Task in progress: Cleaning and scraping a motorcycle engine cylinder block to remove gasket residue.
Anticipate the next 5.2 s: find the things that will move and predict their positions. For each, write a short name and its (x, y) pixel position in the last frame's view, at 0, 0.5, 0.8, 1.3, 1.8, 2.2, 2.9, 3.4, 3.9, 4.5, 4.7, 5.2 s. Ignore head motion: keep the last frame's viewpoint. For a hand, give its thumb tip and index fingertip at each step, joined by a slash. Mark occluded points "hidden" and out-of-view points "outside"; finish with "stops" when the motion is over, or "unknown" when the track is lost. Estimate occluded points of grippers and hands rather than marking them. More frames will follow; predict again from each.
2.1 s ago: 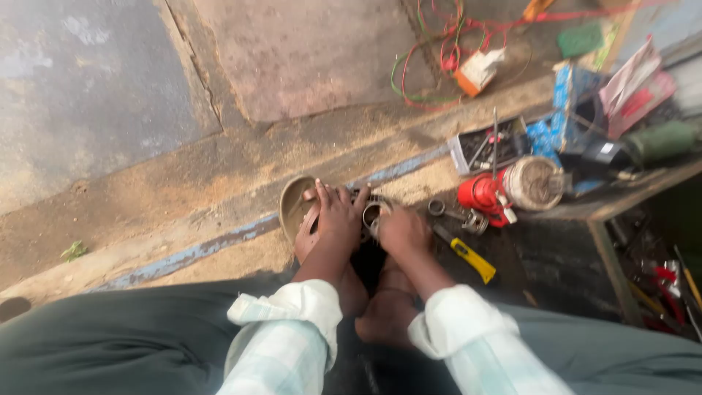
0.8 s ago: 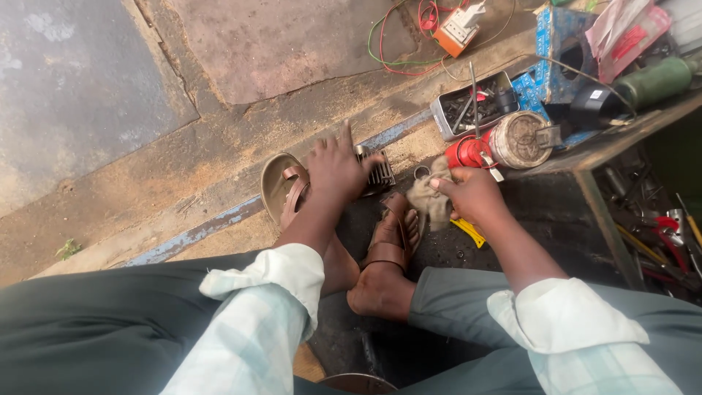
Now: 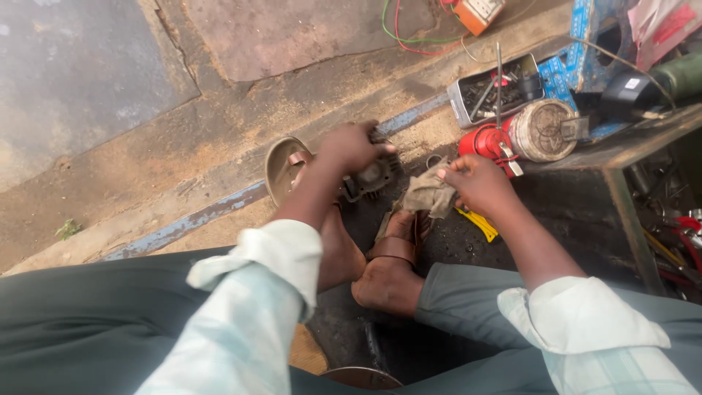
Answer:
finned metal engine cylinder block: (371, 176) (372, 184) (386, 190) (384, 171) (384, 171) (384, 171) (379, 150) (377, 155) stops
dirty beige rag: (428, 192) (445, 174) (444, 151) (417, 143) (386, 125) (417, 101) hidden hidden hidden hidden hidden hidden
yellow utility knife: (476, 221) (476, 221) (476, 221) (476, 221) (469, 193) (463, 172) (474, 147) (461, 153) (457, 175) (459, 173) (459, 181) hidden
left hand: (397, 152)/(371, 123) (382, 146)/(373, 148) (407, 153)/(383, 158) (421, 129)/(410, 129) (376, 108)/(380, 72) (403, 71)/(409, 69) (376, 189)/(367, 111) (366, 190)/(373, 114) stops
right hand: (438, 174)/(447, 178) (460, 153)/(466, 161) (474, 141)/(469, 151) (446, 161)/(445, 157) (451, 207)/(458, 200) (463, 122)/(461, 114) (419, 158)/(407, 149) (412, 164)/(408, 159) (413, 162)/(411, 162) (413, 162)/(412, 161) (414, 165)/(413, 165) (408, 183)/(407, 178)

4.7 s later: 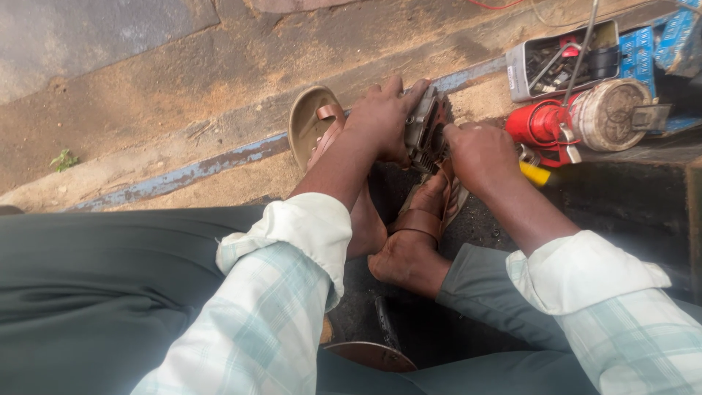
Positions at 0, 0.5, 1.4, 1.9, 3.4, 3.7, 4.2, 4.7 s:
yellow utility knife: (531, 172) hidden hidden (534, 180) (533, 186) (489, 215) (468, 198) (479, 187)
right hand: (458, 142)/(457, 142) (446, 161)/(445, 154) (447, 155)/(448, 151) (442, 154)/(443, 147) (451, 150)/(449, 144) (453, 152)/(462, 140) (443, 151)/(453, 152) (445, 145)/(452, 151)

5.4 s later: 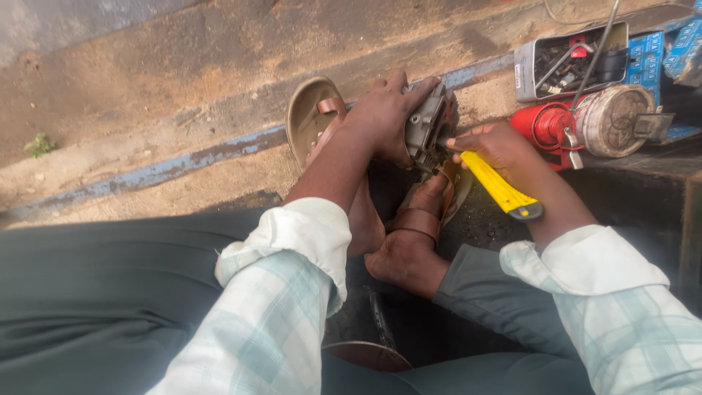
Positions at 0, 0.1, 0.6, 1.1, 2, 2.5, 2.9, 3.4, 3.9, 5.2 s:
finned metal engine cylinder block: (430, 126) (431, 130) (432, 124) (429, 126) (430, 154) (432, 153) (438, 150) stops
yellow utility knife: (496, 183) (499, 182) (500, 178) (505, 170) (473, 201) (468, 199) (476, 200) (472, 210) hidden (485, 197)
left hand: (403, 169)/(436, 75) (403, 167)/(434, 74) (404, 166)/(435, 73) (404, 170)/(434, 75) (410, 192)/(434, 102) (418, 197)/(412, 100) (420, 196)/(417, 98) (421, 194)/(420, 97) (422, 192)/(417, 98) (422, 188)/(420, 96)
right hand: (451, 141)/(458, 151) (451, 140)/(458, 151) (452, 139)/(457, 149) (455, 138)/(456, 149) (445, 161)/(446, 168) (439, 165)/(442, 169) (442, 164)/(448, 171) (446, 161)/(448, 167) (461, 159)/(459, 153) (463, 165)/(456, 159)

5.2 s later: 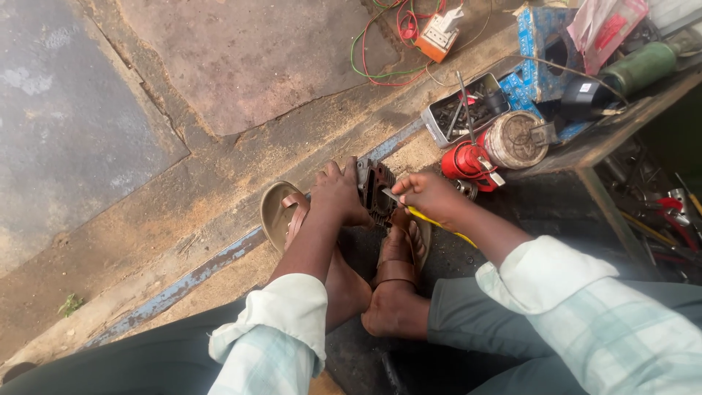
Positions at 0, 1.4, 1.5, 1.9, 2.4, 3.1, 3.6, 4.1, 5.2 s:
yellow utility knife: (430, 221) (429, 234) (445, 230) (437, 225) (419, 200) (390, 187) (393, 181) (396, 189) (464, 184)
right hand: (403, 199)/(396, 196) (398, 227)/(383, 204) (404, 220)/(391, 198) (393, 214)/(389, 201) (389, 184)/(389, 195) (400, 195)/(397, 194) (395, 200)/(391, 187) (400, 203)/(395, 199) (406, 194)/(392, 185)

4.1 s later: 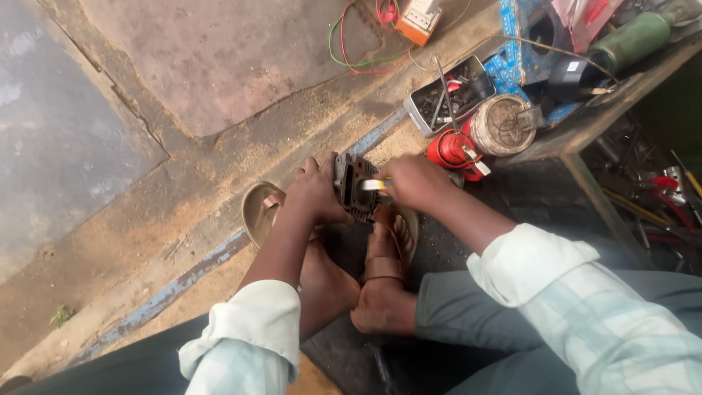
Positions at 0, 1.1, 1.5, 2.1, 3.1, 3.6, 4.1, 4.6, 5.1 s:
finned metal engine cylinder block: (355, 185) (353, 184) (355, 182) (353, 182) hidden hidden hidden (350, 207) (368, 192)
yellow utility knife: (380, 185) (448, 178) (448, 192) (449, 190) hidden hidden (332, 122) (423, 178) (471, 209)
left hand: (352, 227)/(327, 151) (349, 221)/(328, 146) (348, 222)/(326, 147) (348, 223)/(325, 150) (269, 224)/(233, 159) (253, 242)/(221, 187) (267, 241)/(235, 186) (327, 241)/(307, 186) (359, 235)/(338, 162)
right hand: (384, 199)/(380, 195) (390, 191)/(375, 182) (372, 202)/(386, 201) (367, 195)/(388, 192) (348, 241)/(350, 201) unknown

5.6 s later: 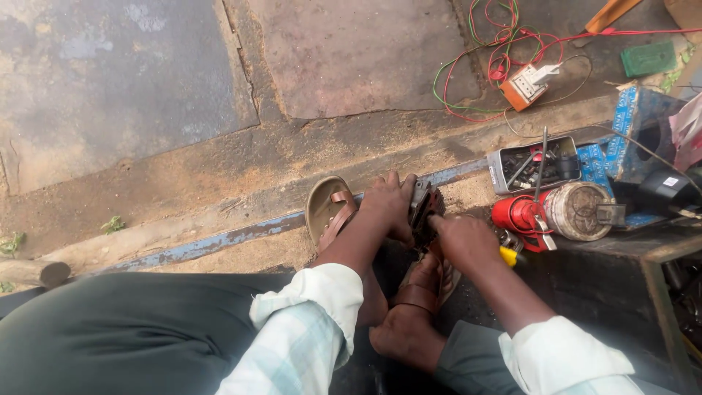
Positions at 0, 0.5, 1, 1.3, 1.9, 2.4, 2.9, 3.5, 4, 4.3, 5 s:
finned metal engine cylinder block: (426, 211) (427, 210) (429, 209) (427, 206) (429, 206) (430, 207) (429, 206) (429, 212) (424, 214) (422, 200) (407, 198)
yellow utility knife: (507, 256) (509, 265) (471, 255) (487, 265) (462, 199) (520, 238) (472, 250) (422, 265) (406, 266) (412, 257) (441, 241)
left hand: (406, 246)/(409, 171) (407, 244)/(410, 171) (408, 244)/(412, 169) (406, 242)/(411, 169) (410, 241)/(414, 168) (410, 242)/(413, 167) (410, 242)/(414, 166) (410, 243)/(415, 172) (412, 244)/(420, 168) (410, 229)/(414, 164) (402, 177)/(409, 165)
right hand: (444, 226)/(437, 222) (438, 232)/(434, 221) (437, 232)/(432, 225) (443, 232)/(433, 222) (466, 209)/(465, 202) (450, 199)/(453, 195) (457, 208)/(458, 207) (436, 214)/(443, 217) (434, 213)/(439, 216) (435, 208)/(439, 214) (451, 195)/(455, 193)

